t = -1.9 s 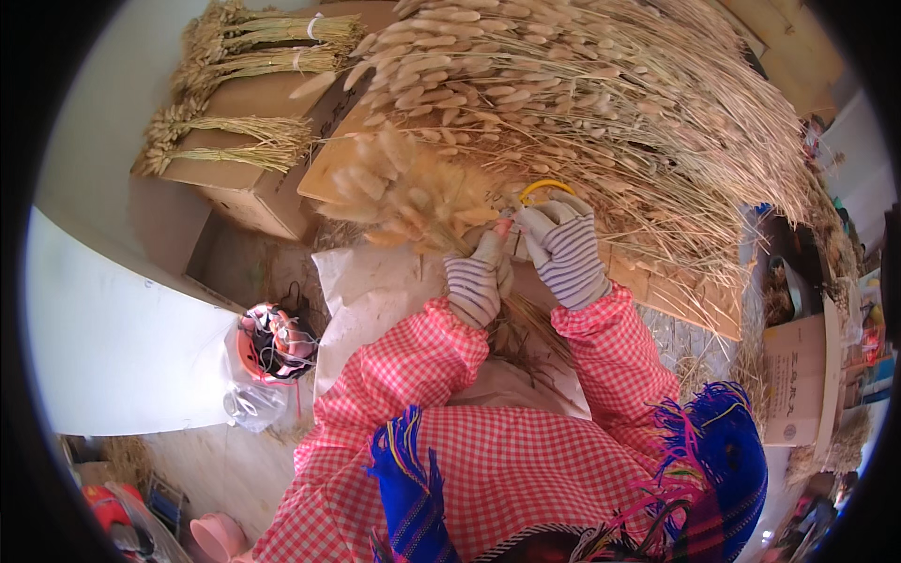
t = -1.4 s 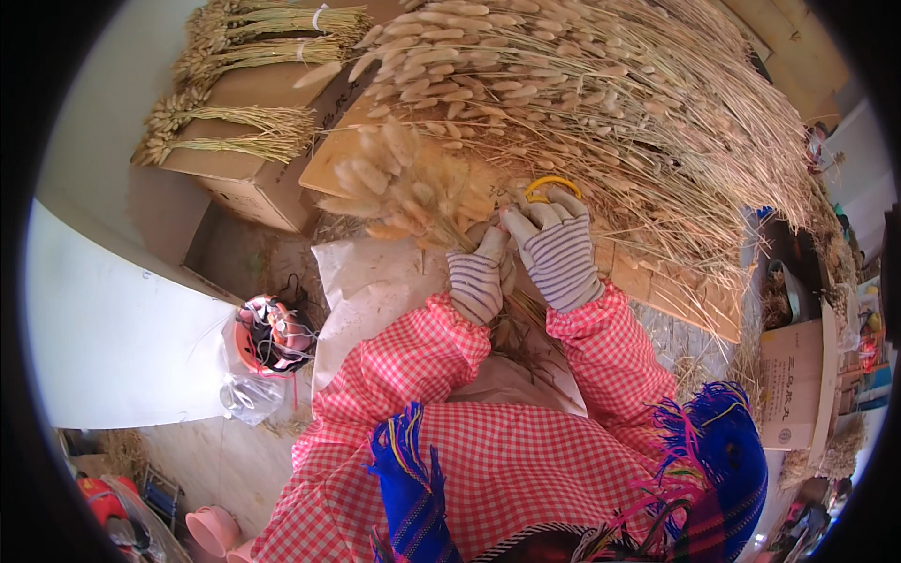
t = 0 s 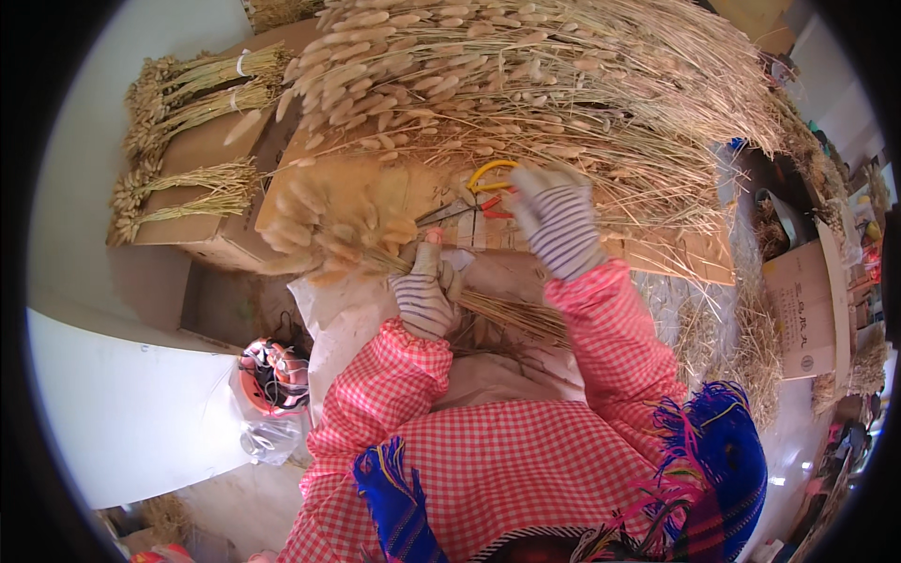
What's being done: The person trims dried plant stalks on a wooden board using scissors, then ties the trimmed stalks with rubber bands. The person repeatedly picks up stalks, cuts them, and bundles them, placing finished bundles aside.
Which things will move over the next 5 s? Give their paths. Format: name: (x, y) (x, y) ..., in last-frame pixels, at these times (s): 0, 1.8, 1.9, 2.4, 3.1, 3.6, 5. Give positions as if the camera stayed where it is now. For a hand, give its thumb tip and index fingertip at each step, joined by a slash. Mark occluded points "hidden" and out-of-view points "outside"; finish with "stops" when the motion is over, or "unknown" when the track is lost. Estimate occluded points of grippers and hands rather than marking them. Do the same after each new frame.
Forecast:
bunch of dried bunny tail grass: (369, 253) (393, 246) (391, 246) (392, 247) (390, 251) (392, 252) (383, 251)
left hand: (416, 247)/(429, 246) (452, 264)/(456, 256) (443, 261)/(456, 247) (454, 265)/(448, 248) (454, 242)/(459, 234) (456, 252)/(458, 241) (436, 264)/(437, 242)
right hand: (514, 206)/(508, 185) (436, 226)/(431, 220) (444, 217)/(437, 202) (464, 247)/(458, 229) (469, 233)/(464, 212) (470, 231)/(472, 210) (567, 231)/(563, 211)

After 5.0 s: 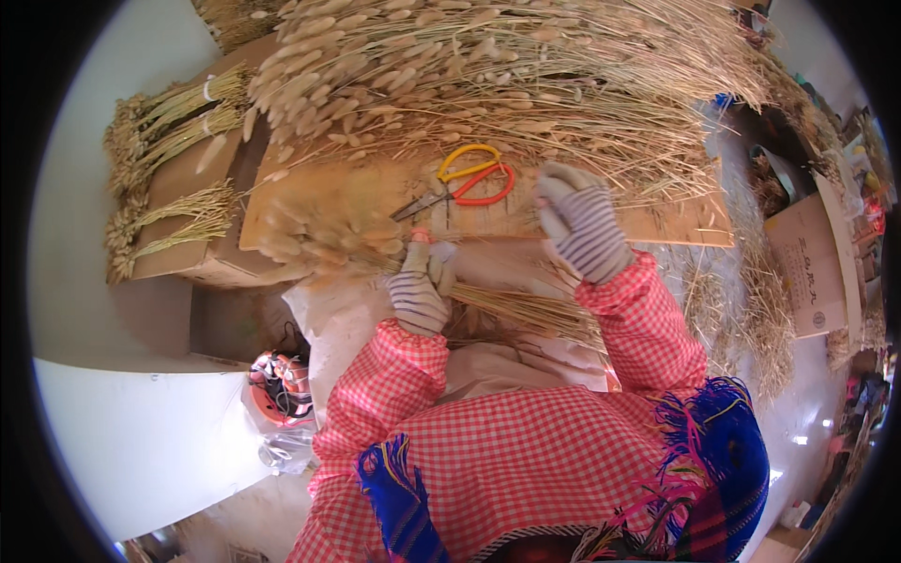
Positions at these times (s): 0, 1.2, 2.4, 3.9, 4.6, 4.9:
left hand: (419, 256)/(418, 234) (449, 260)/(430, 234) (426, 241)/(422, 231) (420, 238)/(425, 241) (424, 249)/(432, 231) (413, 248)/(421, 237)
right hand: (543, 208)/(536, 187) (418, 199)/(424, 179) (453, 165)/(453, 154) (490, 214)/(491, 199) (406, 236)/(408, 223) (403, 245)/(412, 220)

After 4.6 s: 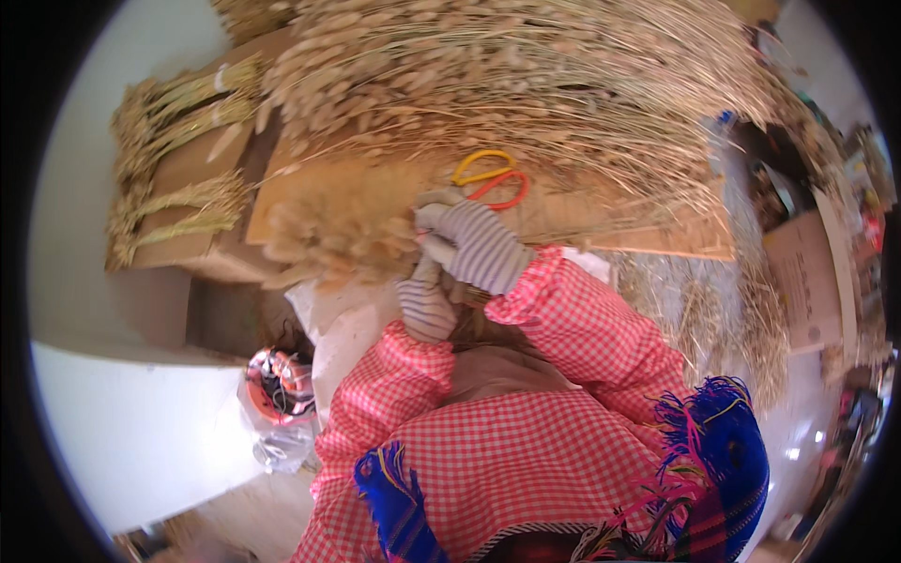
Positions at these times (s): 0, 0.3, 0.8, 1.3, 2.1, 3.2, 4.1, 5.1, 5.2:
bunch of dried bunny tail grass: (374, 256) (370, 247) (366, 251) (355, 247) (355, 250) (365, 252) (372, 253) (362, 255) (364, 254)
left hand: (435, 252)/(444, 234) (425, 251)/(432, 240) (416, 253)/(422, 239) (408, 243)/(427, 242) (403, 242)/(416, 246) (420, 241)/(430, 243) (420, 245)/(438, 229) (421, 254)/(427, 250) (416, 252)/(425, 252)
right hand: (421, 238)/(424, 225) (419, 247)/(428, 222) (535, 232)/(531, 198) (549, 252)/(552, 236) (483, 283)/(482, 246) (518, 153)/(510, 128) (480, 232)/(476, 220) (563, 227)/(566, 208) (544, 170)/(545, 150)

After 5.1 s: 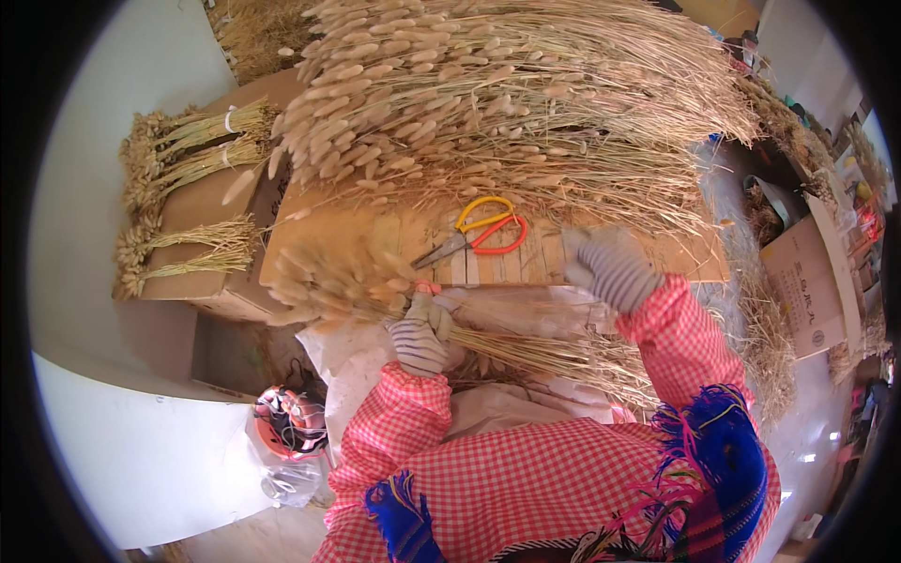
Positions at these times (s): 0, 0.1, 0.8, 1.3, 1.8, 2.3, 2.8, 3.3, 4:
left hand: (427, 297)/(433, 293) (423, 295)/(431, 295) (422, 288)/(434, 294) (423, 285)/(435, 289) (424, 289)/(443, 280) (409, 295)/(428, 283) (407, 306)/(418, 294) (411, 284)/(425, 275) (429, 284)/(427, 289)
right hand: (560, 266)/(563, 248) (541, 213)/(541, 194) (506, 158)/(501, 146) (476, 249)/(462, 231) (480, 288)/(473, 271) (486, 284)/(482, 270) (592, 265)/(598, 237) (459, 272)/(458, 267) (452, 290)/(447, 284)

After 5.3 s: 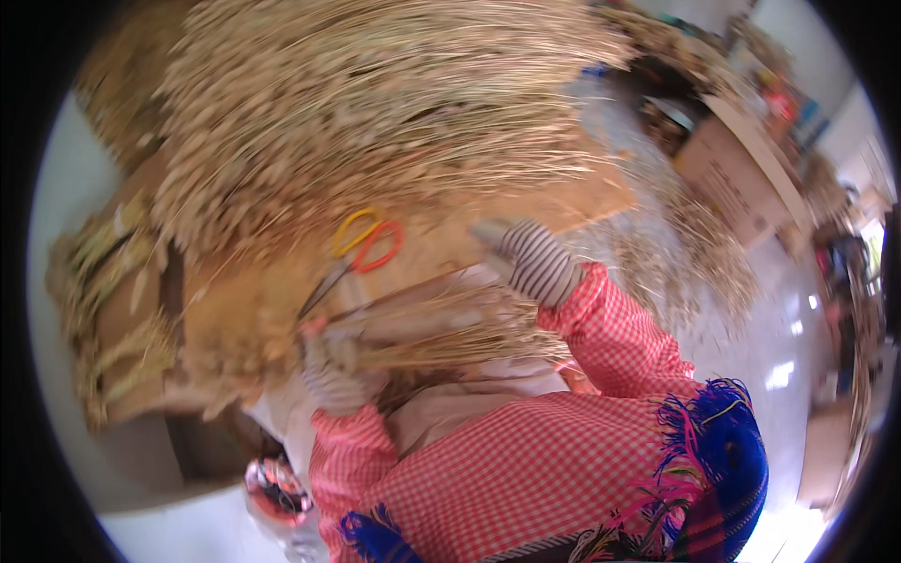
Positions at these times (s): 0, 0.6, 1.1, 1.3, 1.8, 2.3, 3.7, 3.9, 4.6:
bunch of dried bunny tail grass: (279, 366) (263, 363) (274, 352) (276, 351) (280, 332) stops
single dried bunny tail stalk: hidden (607, 155) (636, 79) (537, 78) (303, 283) (335, 288) hidden hidden hidden
left hand: (319, 333)/(327, 323) (287, 329)/(303, 324) (302, 326)/(314, 320) (308, 320)/(320, 316) (328, 310)/(332, 311) (318, 316)/(330, 313) (322, 325)/(335, 316) (305, 318)/(320, 312) (321, 324)/(335, 313)
right hand: (493, 247)/(485, 223) (608, 154)/(620, 152) (643, 81)/(637, 73) (548, 75)/(533, 65) (315, 272)/(311, 273) (375, 288)/(359, 276) (802, 107)/(805, 99) (842, 164)/(844, 156) (442, 169)/(435, 162)

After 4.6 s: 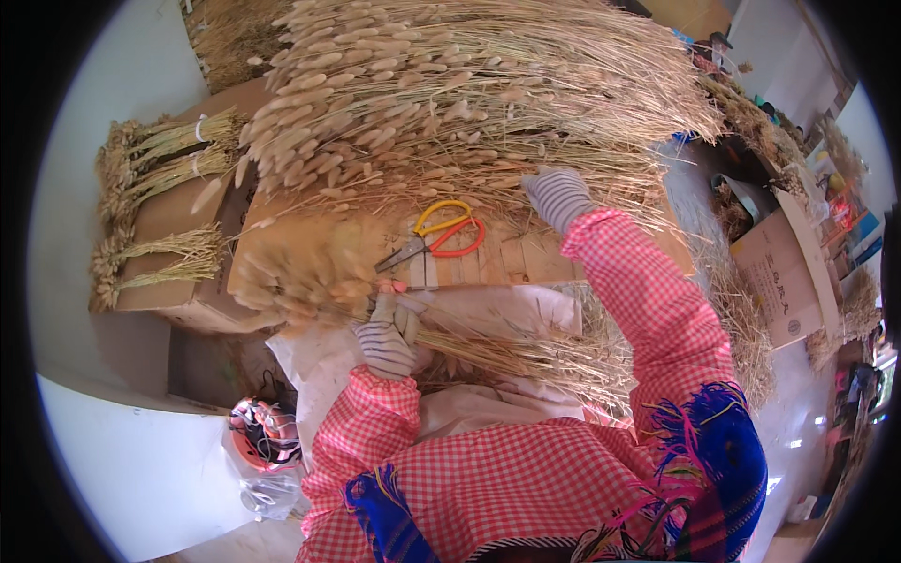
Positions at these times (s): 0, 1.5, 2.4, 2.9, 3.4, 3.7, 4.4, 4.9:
bunch of dried bunny tail grass: (338, 293) (338, 289) (342, 293) (346, 291) (343, 286) (345, 282) (351, 280) (355, 281)
left hand: (379, 297)/(397, 291) (384, 281)/(396, 275) (385, 278)/(398, 279) (389, 283)/(406, 286) (392, 278)/(412, 283) (395, 282)/(413, 285) (416, 283)/(402, 257) (427, 296)/(408, 256)
right hand: (538, 193)/(532, 184) (453, 286)/(437, 258) (416, 308)/(417, 285) (535, 315)/(532, 282) (446, 313)/(434, 301) (449, 305)/(441, 291) (456, 318)/(449, 294) (462, 311)/(454, 290)

